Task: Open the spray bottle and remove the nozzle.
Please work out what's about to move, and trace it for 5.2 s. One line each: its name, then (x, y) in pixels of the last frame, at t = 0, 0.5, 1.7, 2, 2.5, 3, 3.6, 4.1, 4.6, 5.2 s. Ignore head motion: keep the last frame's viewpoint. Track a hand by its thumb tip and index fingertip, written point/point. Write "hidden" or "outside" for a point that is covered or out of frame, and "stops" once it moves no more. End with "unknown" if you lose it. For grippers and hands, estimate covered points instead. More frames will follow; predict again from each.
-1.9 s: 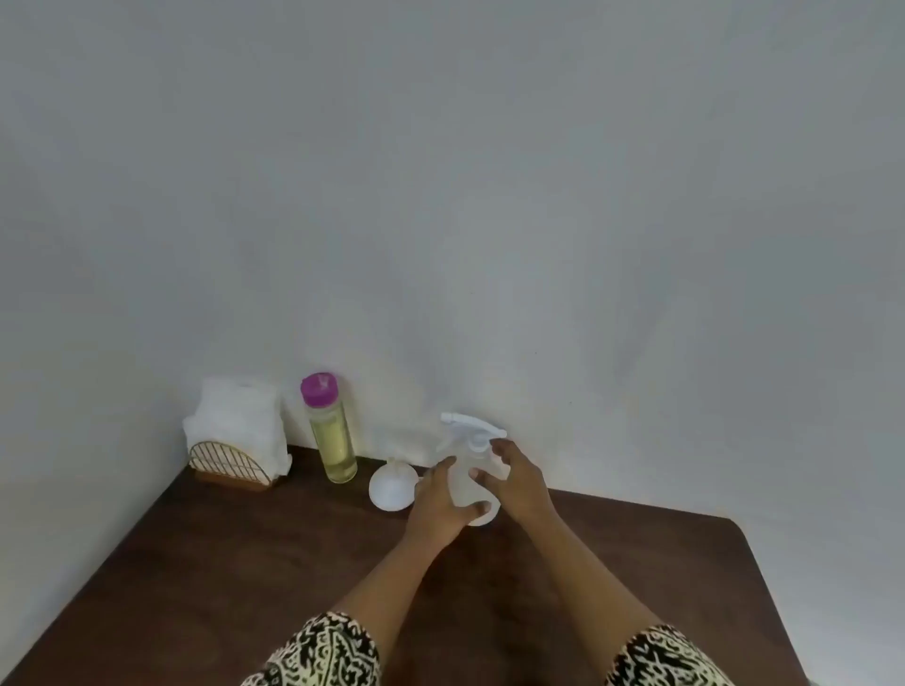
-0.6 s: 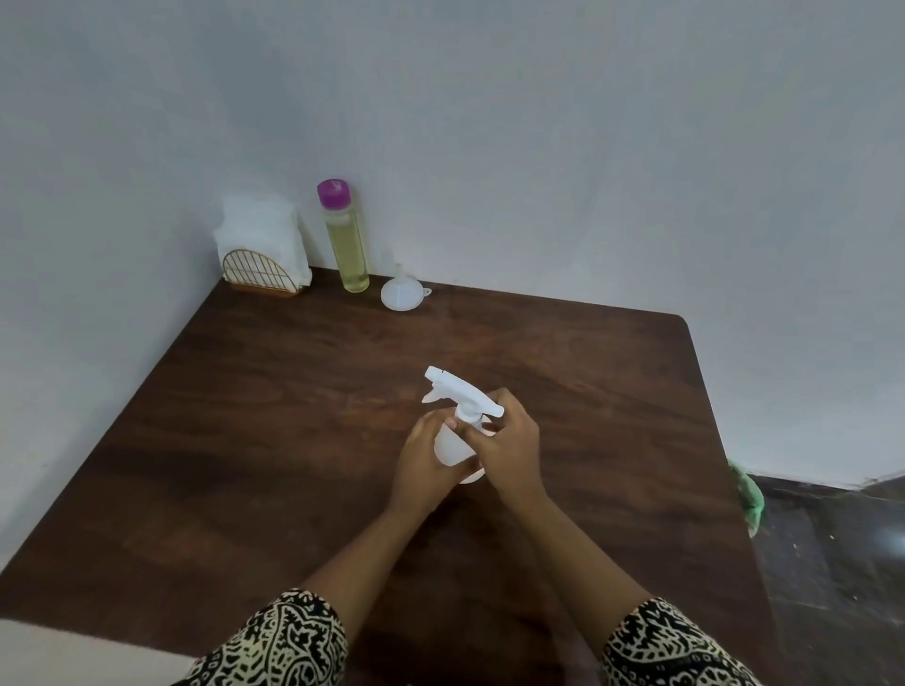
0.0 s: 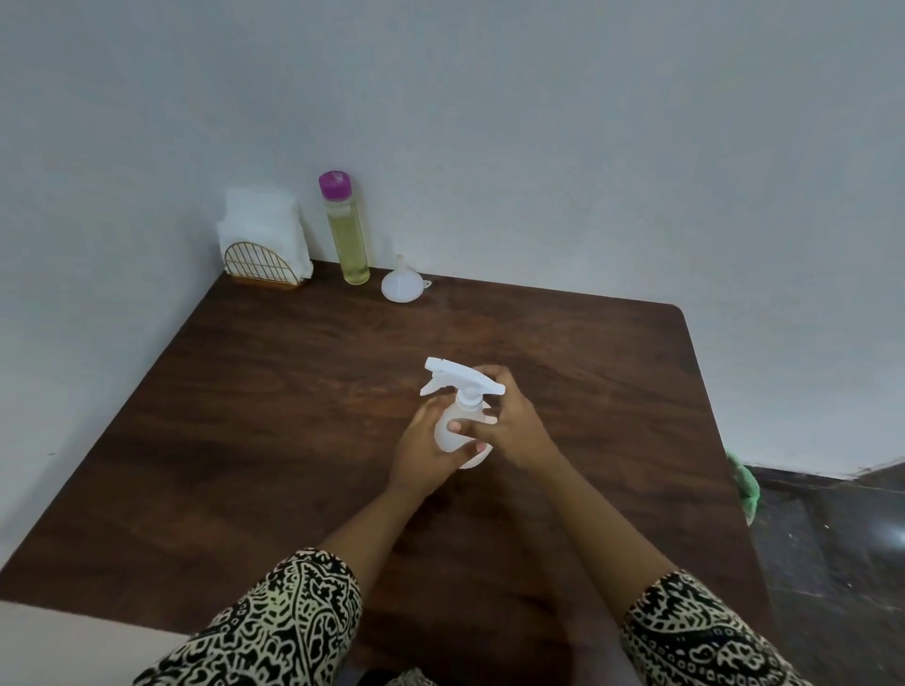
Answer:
translucent white spray bottle body: (464, 436) (463, 436) (461, 435) (458, 437) (460, 434) (462, 433) (450, 432) (453, 419) stops
white trigger nozzle with tube: (465, 380) (465, 378) (461, 377) (461, 377) (463, 372) (457, 367) (476, 292) (493, 242) (493, 202) (485, 172)
left hand: (483, 439)/(461, 398) (484, 438)/(461, 398) (483, 438)/(458, 398) (481, 440)/(465, 400) (481, 438)/(460, 398) (480, 440)/(453, 397) (462, 447)/(437, 395) (457, 392)/(458, 384) (434, 365)/(438, 368) (420, 338)/(425, 342)
right hand: (447, 424)/(465, 378) (451, 416)/(465, 365) (464, 405)/(462, 381) (442, 404)/(477, 380) (449, 409)/(477, 372) (459, 392)/(463, 363) (467, 329)/(480, 301) (478, 287)/(495, 264) (476, 246)/(493, 228) (471, 214)/(488, 203)

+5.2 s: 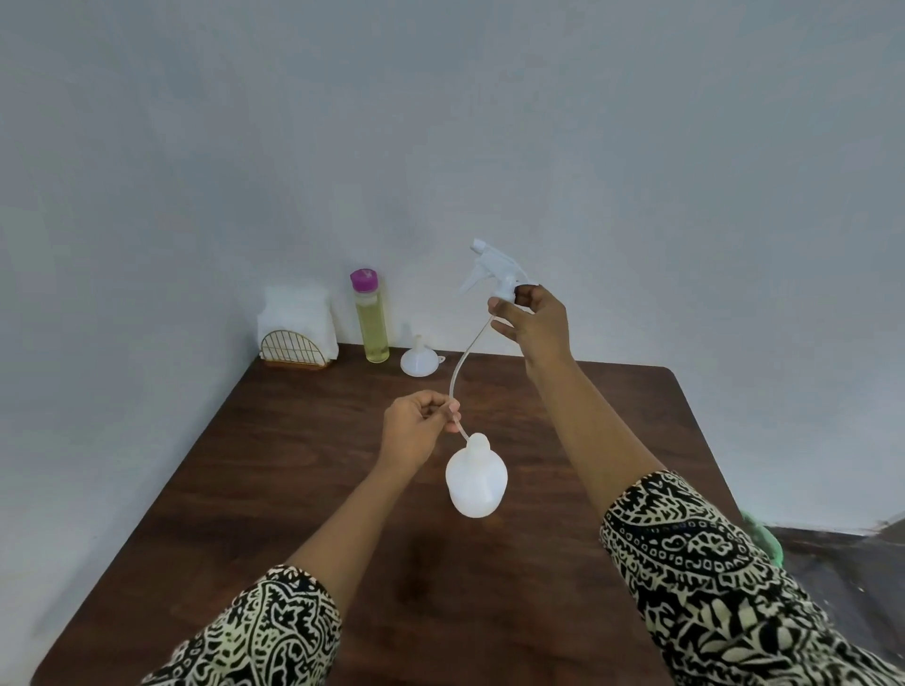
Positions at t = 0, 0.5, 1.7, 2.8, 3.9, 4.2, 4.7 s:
white trigger nozzle with tube: (501, 269) (507, 248) (613, 371) (592, 475) (583, 476) (584, 474) (591, 471)
left hand: (452, 404)/(456, 408) (453, 387)/(458, 390) (594, 506)/(607, 506) (586, 586)/(594, 593) (572, 596)/(589, 595) (580, 586)/(588, 595) (574, 581)/(581, 596)
right hand: (492, 301)/(503, 291) (497, 281)/(511, 273) (617, 391)/(613, 387) (593, 488)/(600, 492) (608, 499)/(589, 492) (609, 509)/(590, 496) (605, 498)/(593, 484)

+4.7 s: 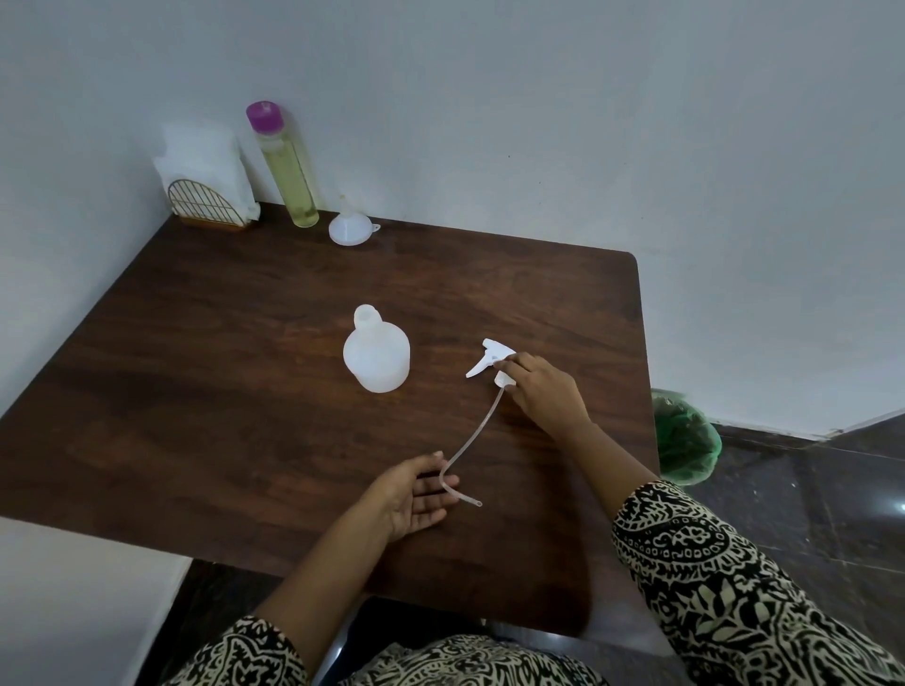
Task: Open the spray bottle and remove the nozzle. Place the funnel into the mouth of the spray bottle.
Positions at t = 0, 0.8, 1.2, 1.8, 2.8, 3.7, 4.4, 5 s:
translucent white spray bottle body: (376, 352) (376, 352) (376, 352) (376, 352) (376, 352) (376, 352) (347, 365) (337, 369)
white plastic funnel: (351, 226) (351, 226) (344, 222) (312, 189) (355, 271) (359, 296) (320, 304) (320, 304)
left hand: (447, 456)/(452, 470) (313, 348)/(294, 322) (331, 316)/(307, 283) (296, 265)/(294, 259) (303, 262)/(305, 274) (312, 273)/(319, 292) (318, 350)/(321, 341) (305, 328)/(288, 296)
right hand: (507, 383)/(498, 369) (382, 264)/(386, 245) (337, 201)/(341, 182) (342, 171)/(340, 169) (385, 287)/(376, 283) (403, 274)/(399, 288) (363, 368)/(374, 357) (338, 252)/(346, 240)

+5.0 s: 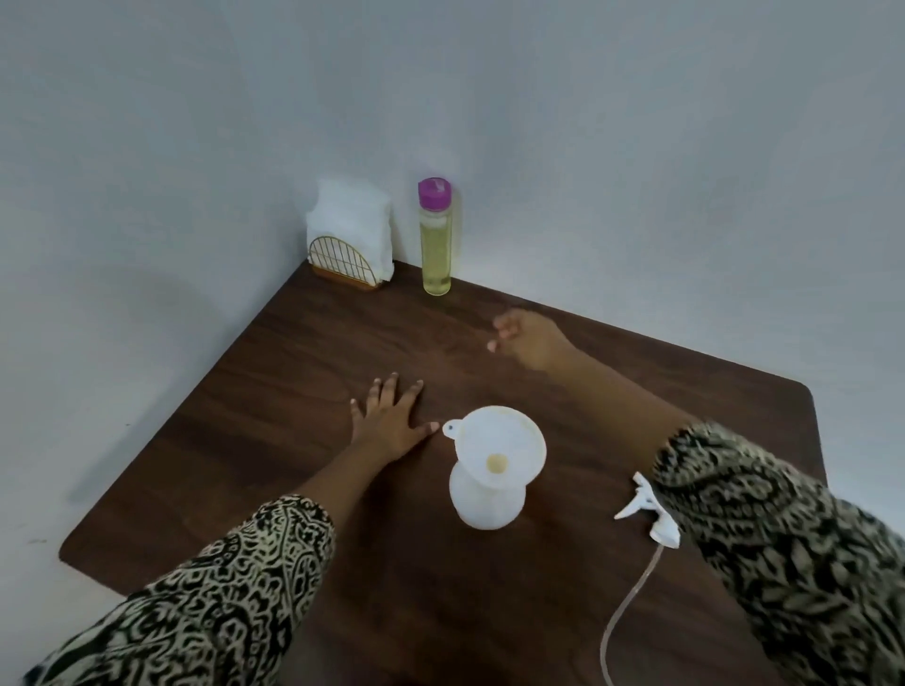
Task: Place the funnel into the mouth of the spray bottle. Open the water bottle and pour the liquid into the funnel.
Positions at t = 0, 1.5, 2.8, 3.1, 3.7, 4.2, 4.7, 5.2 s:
clear bottle of yellow liquid: (436, 250) (373, 428) (374, 494) (371, 496) (372, 486) (374, 492) (395, 498) (457, 552)
purple bottle cap: (434, 194) (314, 387) (303, 508) (308, 503) (307, 492) (302, 505) (422, 510) (707, 570)
left hand: (436, 421)/(418, 378) (400, 430)/(370, 392) (402, 513)/(369, 461) (398, 514)/(361, 480) (395, 505)/(363, 453) (402, 514)/(364, 465) (431, 548)/(396, 504) (527, 602)/(495, 554)
right hand: (492, 352)/(497, 335) (257, 432)/(330, 341) (247, 498)/(366, 458) (274, 518)/(325, 418) (249, 491)/(349, 447) (242, 494)/(347, 463) (413, 538)/(397, 456) (684, 602)/(695, 544)

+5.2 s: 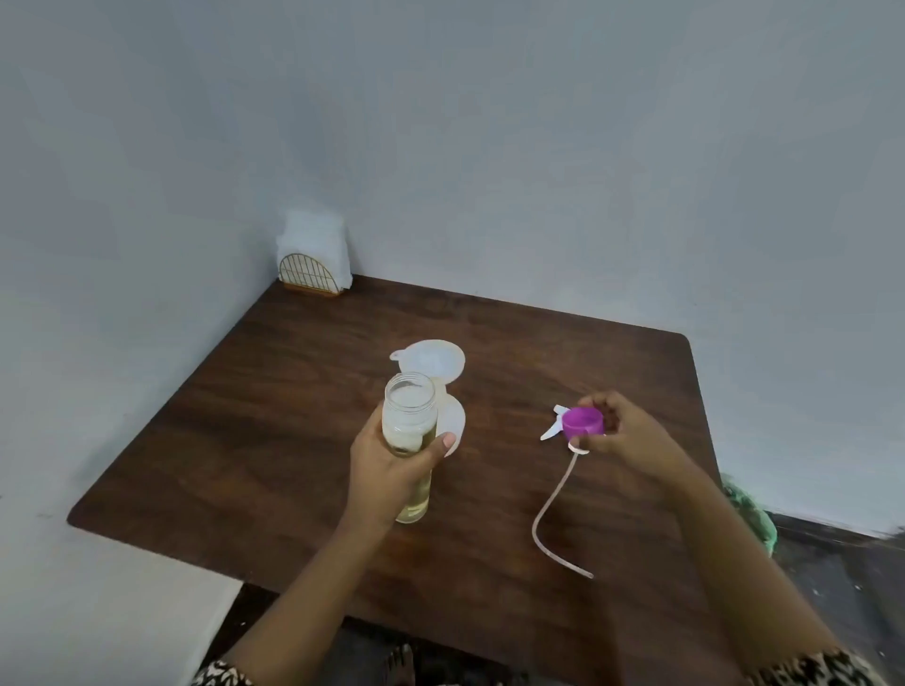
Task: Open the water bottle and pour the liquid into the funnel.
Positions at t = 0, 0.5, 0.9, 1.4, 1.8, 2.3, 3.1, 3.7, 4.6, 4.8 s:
clear bottle of yellow liquid: (410, 450) (471, 471) (504, 458) (507, 414) (503, 395) (508, 395) (514, 388) (514, 386) stops
purple bottle cap: (583, 423) (593, 492) (591, 489) (588, 485) stops
left hand: (451, 441)/(424, 405) (506, 458)/(482, 427) (553, 446)/(517, 412) (528, 398)/(489, 351) (389, 349)/(396, 361) (399, 355)/(404, 360) stops
right hand: (571, 449)/(577, 412) (577, 516)/(596, 469) (515, 517)/(505, 424) (484, 444)/(495, 383) (475, 416)/(497, 367) (486, 416)/(504, 371) (505, 413)/(512, 362) (510, 405)/(510, 352) (515, 399)/(508, 346) (516, 397)/(508, 345)

